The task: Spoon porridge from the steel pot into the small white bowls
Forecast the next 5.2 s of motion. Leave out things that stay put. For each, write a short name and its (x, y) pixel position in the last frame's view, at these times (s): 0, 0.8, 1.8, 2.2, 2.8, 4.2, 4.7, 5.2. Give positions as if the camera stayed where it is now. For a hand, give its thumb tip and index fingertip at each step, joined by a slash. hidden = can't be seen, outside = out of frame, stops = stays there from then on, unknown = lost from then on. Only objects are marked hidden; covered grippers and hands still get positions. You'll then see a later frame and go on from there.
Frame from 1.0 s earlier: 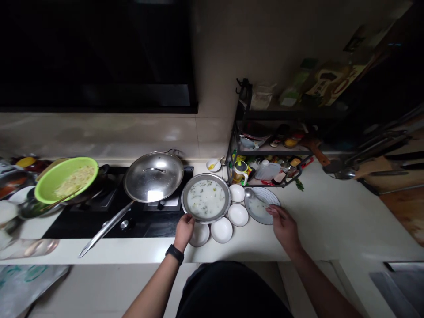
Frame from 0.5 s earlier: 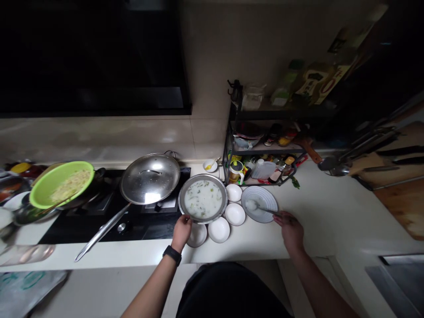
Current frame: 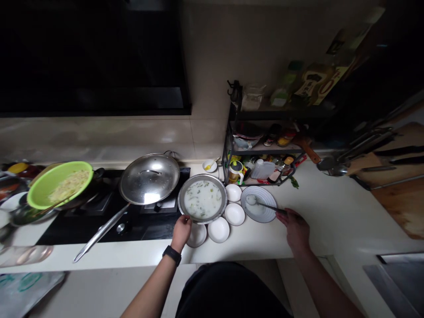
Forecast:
steel ladle: (264, 205) (217, 201) (263, 207) (264, 205) (237, 197) (263, 212) (255, 202) (216, 203)
right hand: (286, 208)/(286, 210) (227, 209)/(222, 208) (280, 208)/(281, 210) (286, 208)/(288, 211) (256, 194)/(257, 196) (283, 213)/(284, 215) (278, 203)/(278, 204) (227, 208)/(223, 207)

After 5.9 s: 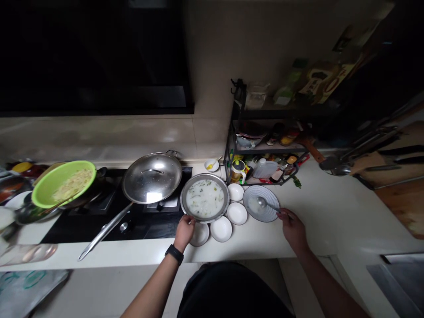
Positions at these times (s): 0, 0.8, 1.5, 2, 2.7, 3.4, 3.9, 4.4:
steel ladle: (270, 206) (267, 204) (216, 200) (257, 195) (266, 208) (228, 202) (247, 196) (267, 211)
right hand: (281, 211)/(279, 210) (289, 206)/(289, 208) (227, 206)/(223, 205) (271, 201)/(267, 200) (289, 210)/(288, 212) (243, 196)/(241, 200) (255, 212)/(249, 207) (284, 213)/(283, 215)

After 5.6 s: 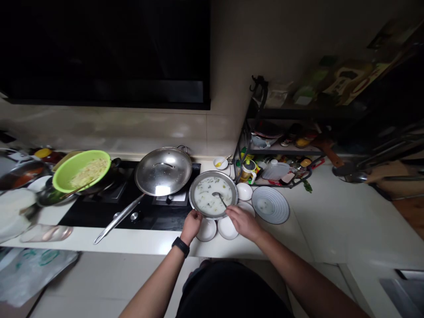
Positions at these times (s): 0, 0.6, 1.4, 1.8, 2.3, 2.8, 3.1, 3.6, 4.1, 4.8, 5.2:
steel ladle: (222, 201) (281, 204) (274, 204) (238, 198) (248, 192) (282, 207) (278, 212) (242, 199) (243, 192) (279, 213) (279, 207)
right hand: (230, 215)/(223, 213) (295, 211)/(290, 210) (298, 208)/(296, 211) (252, 195)/(249, 197) (260, 210)/(251, 205) (296, 214)/(292, 213) (302, 217)/(301, 220) (262, 198)/(261, 201) (253, 212)/(246, 206) (299, 217)/(295, 218) (301, 211)/(298, 211)

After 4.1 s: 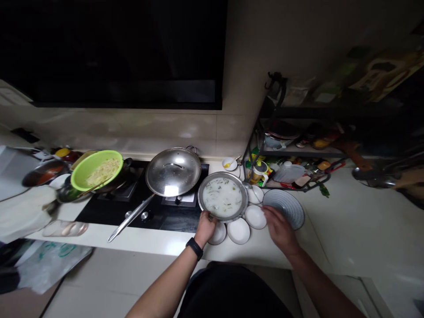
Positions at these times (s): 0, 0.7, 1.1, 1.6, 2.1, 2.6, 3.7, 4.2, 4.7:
steel ladle: (255, 195) (294, 218) (294, 212) (239, 199) (289, 205) (291, 219) (283, 196) (276, 200) (268, 204)
left hand: (214, 218)/(212, 212) (212, 216)/(210, 214) (211, 217)/(212, 216) stops
right hand: (266, 217)/(259, 210) (317, 225)/(313, 225) (321, 218)/(316, 218) (253, 210)/(248, 208) (303, 215)/(296, 211) (320, 224)/(316, 228) (298, 208)/(290, 205) unknown

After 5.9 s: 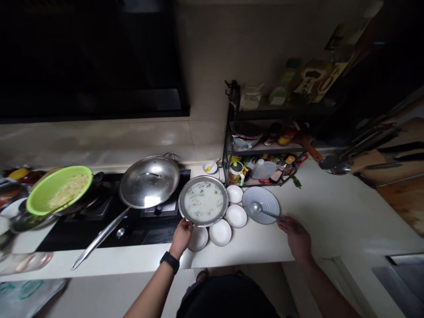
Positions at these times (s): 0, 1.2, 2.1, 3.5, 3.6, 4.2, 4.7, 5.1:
steel ladle: (267, 213) (262, 198) (239, 206) (226, 210) (229, 208) (248, 196) (240, 197) (224, 205)
right hand: (285, 217)/(284, 218) (272, 205)/(268, 203) (256, 207)/(254, 208) (241, 205)/(241, 208) (243, 204)/(243, 206) (261, 194)/(260, 196) (246, 210)/(240, 206) (233, 210)/(231, 209)

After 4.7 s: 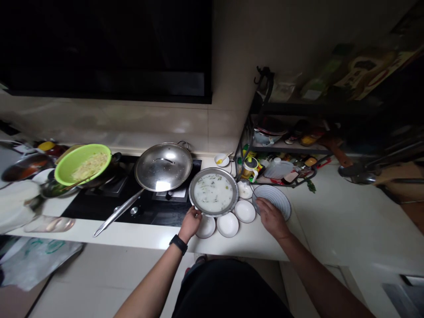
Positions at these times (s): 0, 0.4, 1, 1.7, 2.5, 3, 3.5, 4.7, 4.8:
steel ladle: (254, 193) (235, 199) (244, 200) (257, 191) (237, 193) (242, 195) (260, 193) (237, 200) (236, 201)
right hand: (258, 207)/(252, 202) (246, 205)/(242, 205) (263, 200)/(262, 202) (267, 199)/(262, 197) (246, 193)/(243, 193) (258, 192)/(258, 195) (277, 192)/(276, 194) (248, 196)/(247, 198) (249, 196)/(249, 199)

